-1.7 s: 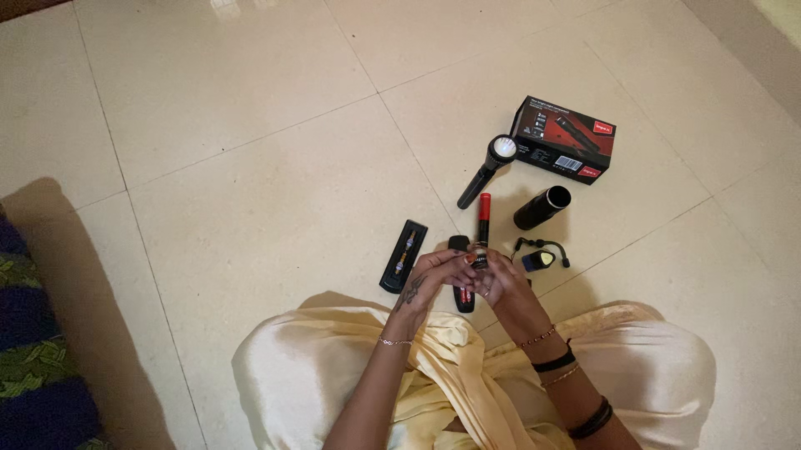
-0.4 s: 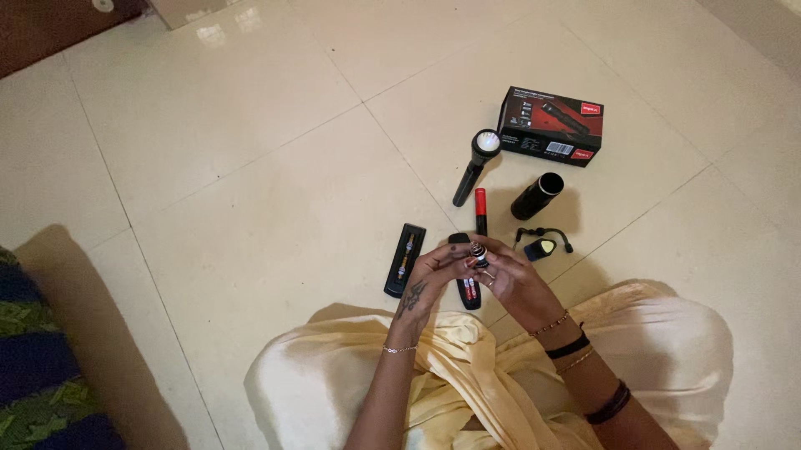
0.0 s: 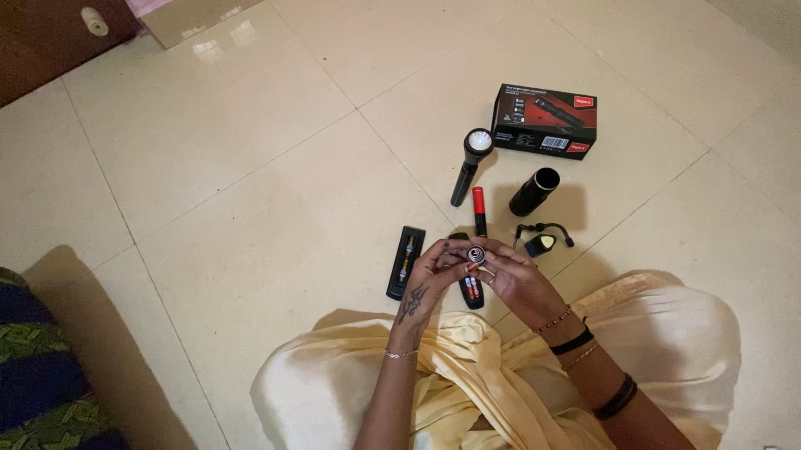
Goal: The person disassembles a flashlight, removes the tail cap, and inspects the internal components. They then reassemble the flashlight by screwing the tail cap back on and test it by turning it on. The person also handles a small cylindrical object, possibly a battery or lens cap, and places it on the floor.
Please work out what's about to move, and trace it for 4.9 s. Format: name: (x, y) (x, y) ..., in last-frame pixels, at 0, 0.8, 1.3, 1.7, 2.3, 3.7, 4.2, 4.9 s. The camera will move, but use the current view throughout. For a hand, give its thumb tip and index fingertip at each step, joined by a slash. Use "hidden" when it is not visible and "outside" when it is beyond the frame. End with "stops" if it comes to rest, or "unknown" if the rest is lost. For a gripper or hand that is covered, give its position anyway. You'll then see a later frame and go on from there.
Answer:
left hand: (470, 266)/(472, 246) (474, 272)/(476, 256) (475, 274)/(477, 259) (477, 274)/(478, 260) (478, 277)/(478, 260) (477, 271)/(478, 253) (479, 270)/(479, 255) (475, 265)/(471, 262)

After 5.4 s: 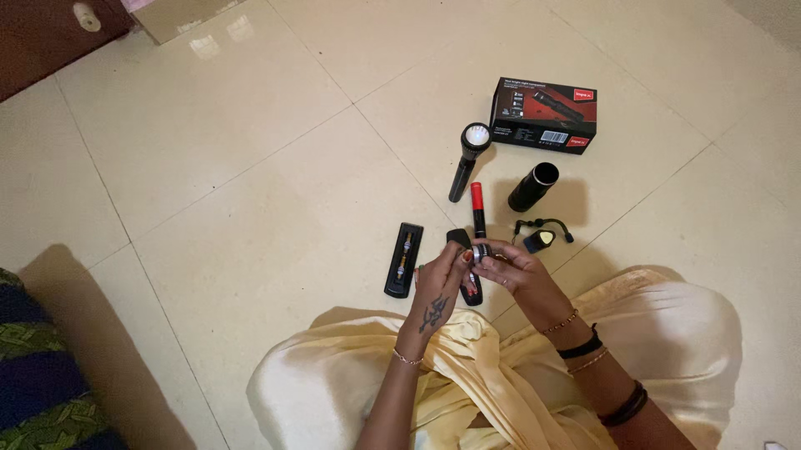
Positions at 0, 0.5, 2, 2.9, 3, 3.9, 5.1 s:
small metal flashlight cap with spring: (479, 252) (480, 251) (475, 254) (480, 259) (477, 258) (480, 263) (443, 236)
left hand: (467, 252)/(469, 264) (465, 250)/(467, 268) (474, 267)/(466, 241) (470, 271)/(477, 242) (475, 275)/(475, 242) (470, 266)/(473, 256) (429, 236)/(446, 230)
right hand: (487, 260)/(474, 243) (486, 261)/(474, 240) (486, 256)/(474, 242) (493, 251)/(475, 252) (493, 250)/(476, 254) (494, 256)/(493, 267) (514, 268)/(510, 275)

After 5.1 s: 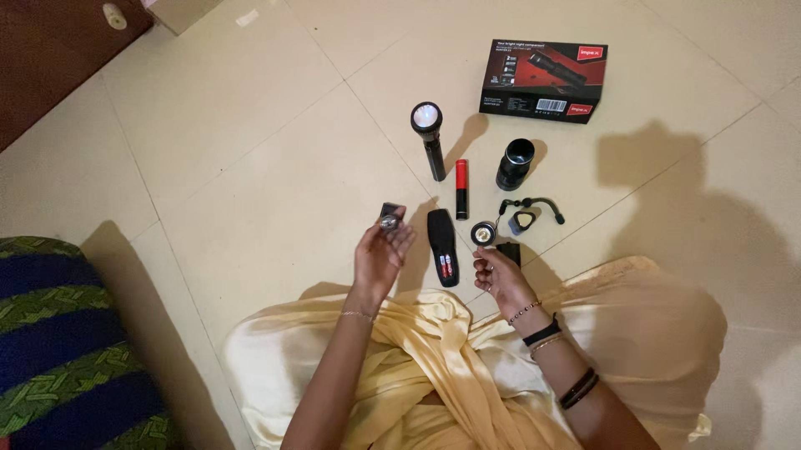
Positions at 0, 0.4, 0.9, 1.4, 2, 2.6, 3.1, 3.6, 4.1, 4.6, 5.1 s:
small metal flashlight cap with spring: (389, 221) (428, 221) (435, 224) (408, 196) (391, 179) stops
left hand: (380, 220)/(402, 214) (419, 214)/(438, 213) (428, 213)/(446, 215) (410, 193)/(401, 192) (391, 185)/(384, 175) (394, 189)/(386, 175) (391, 242)/(378, 248) (438, 283)/(430, 290) (445, 320)/(436, 325) (437, 306)/(423, 311) (457, 281)/(429, 267)
right hand: (482, 252)/(478, 258) (478, 252)/(475, 260) (465, 261)/(463, 268) (467, 263)/(464, 269) (467, 261)/(463, 269) (468, 261)/(463, 268) (473, 259)/(468, 265) (474, 262)/(472, 267) (455, 285)/(451, 281) (455, 281)/(451, 277) (462, 276)/(462, 269)

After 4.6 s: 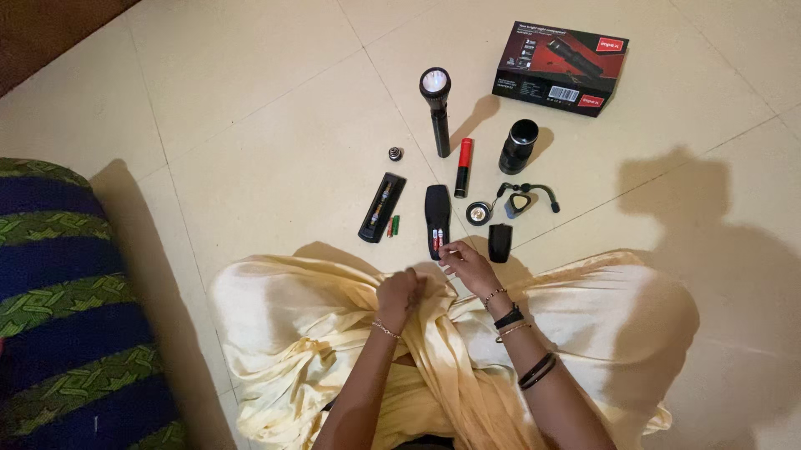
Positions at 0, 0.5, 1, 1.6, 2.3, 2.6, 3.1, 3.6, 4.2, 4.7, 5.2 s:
black remote battery cover: (499, 243) (499, 243) (499, 243) (499, 243) (498, 241) (498, 241) (499, 241) (505, 238) (397, 207) (431, 218) (446, 229)
left hand: (425, 277)/(412, 281) (445, 254)/(420, 237) (454, 249)/(424, 240) (509, 248)/(476, 234) (505, 252)/(479, 235) (504, 253)/(480, 240) (505, 254)/(483, 242) (499, 254)/(488, 239) (389, 224)/(402, 208) (409, 228)/(428, 218) (428, 237)/(450, 234)
right hand: (445, 255)/(442, 251) (452, 251)/(454, 245) (462, 248)/(460, 232) (543, 242)/(540, 239) (528, 231)/(521, 244) (526, 231)/(521, 244) (528, 232)/(522, 246) (537, 232)/(528, 248) (485, 241)/(473, 248) (465, 221)/(447, 230) (467, 219)/(439, 226)

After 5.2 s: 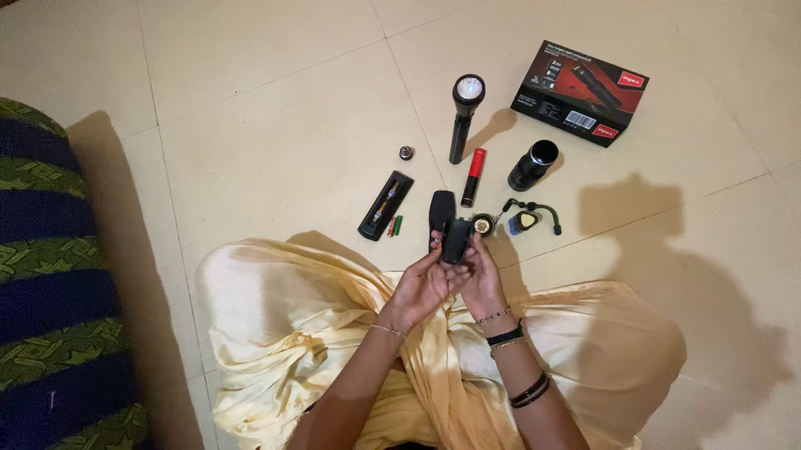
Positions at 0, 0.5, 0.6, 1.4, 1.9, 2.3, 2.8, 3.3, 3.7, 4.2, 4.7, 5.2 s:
black remote control with red batteries: (441, 224) (441, 224) (444, 229) (444, 227) (444, 227) (436, 220) (413, 190) (406, 186) (375, 164) (373, 163) (373, 169) (381, 175)
black remote battery cover: (457, 241) (505, 238) (504, 239) (496, 242) (495, 244) (494, 246) (485, 248) (457, 244) (447, 249) (438, 251) (433, 264) (436, 262)
left hand: (438, 247)/(462, 247) (440, 252)/(440, 253) (447, 248)/(428, 242) (456, 234)/(429, 229) (453, 235)/(430, 229) (445, 232)/(422, 225) (428, 205)/(404, 198) (422, 197)/(409, 185) (388, 176)/(387, 158) (382, 185)/(386, 158) (388, 191)/(384, 166) (394, 197)/(394, 164)
right hand: (480, 234)/(450, 237) (524, 234)/(498, 229) (526, 233)/(500, 228) (519, 236)/(493, 231) (517, 237)/(491, 233) (514, 238)/(490, 236) (504, 239)/(480, 241) (476, 233)/(450, 236) (464, 236)/(433, 234) (458, 240)/(425, 232) (453, 253)/(422, 247) (455, 252)/(425, 245)

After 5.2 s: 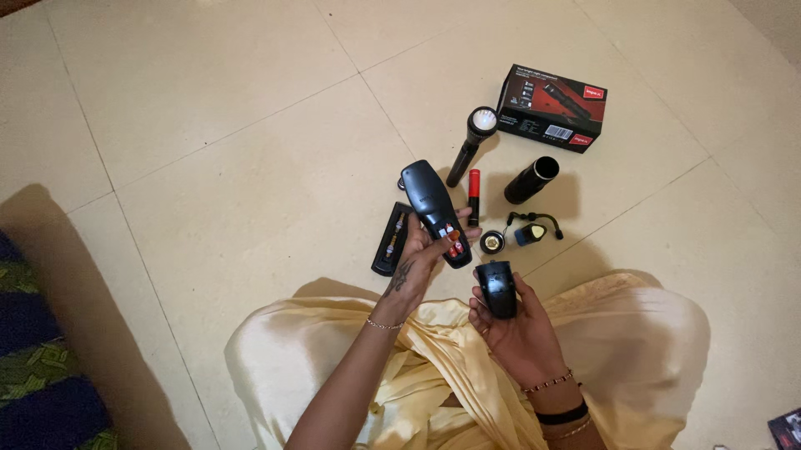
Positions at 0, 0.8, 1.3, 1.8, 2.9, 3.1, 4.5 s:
black remote battery cover: (497, 289) (492, 276) (490, 272) (503, 273) (509, 273) (508, 272) (473, 273)
left hand: (453, 233)/(441, 200) (411, 210)/(452, 208) (413, 210)/(454, 206) (451, 241)/(458, 201) (457, 242)/(462, 199) (453, 235)/(456, 195) (418, 213)/(425, 204)
right hand: (516, 276)/(480, 275) (500, 283)/(490, 262) (505, 274)/(485, 268) (526, 272)/(495, 270) (533, 269)/(506, 268) (533, 270)/(504, 267) (490, 270)/(469, 267)

